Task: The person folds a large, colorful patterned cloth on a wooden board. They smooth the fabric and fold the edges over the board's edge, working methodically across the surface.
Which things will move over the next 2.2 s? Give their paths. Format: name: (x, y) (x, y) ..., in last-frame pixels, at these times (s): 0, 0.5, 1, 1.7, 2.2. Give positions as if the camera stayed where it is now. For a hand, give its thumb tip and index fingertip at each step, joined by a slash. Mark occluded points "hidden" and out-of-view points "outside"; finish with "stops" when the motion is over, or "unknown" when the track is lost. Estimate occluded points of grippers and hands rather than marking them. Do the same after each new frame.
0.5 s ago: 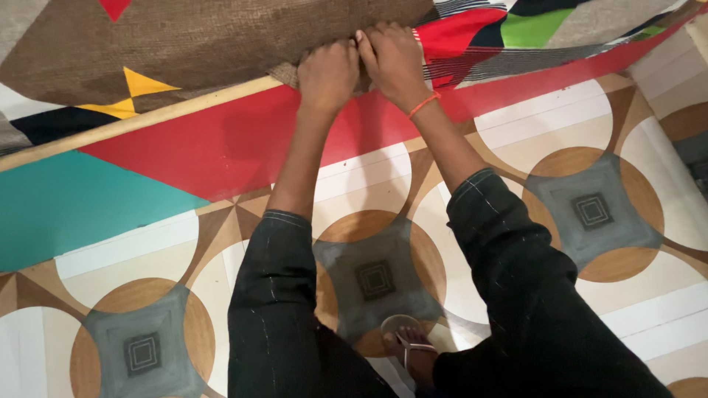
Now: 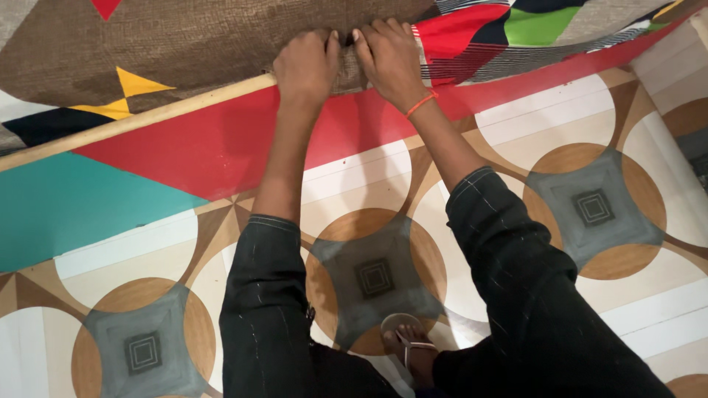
colorful patterned cloth: (274, 35) (274, 37) (261, 37) stops
left hand: (333, 33)/(325, 47) (338, 40)/(329, 63) (318, 25)/(309, 48) (318, 40)/(306, 63) (305, 30)/(297, 55)
right hand: (357, 34)/(364, 39) (346, 34)/(359, 44) (339, 41)/(350, 49) (335, 39)/(345, 45) (329, 48)/(337, 53)

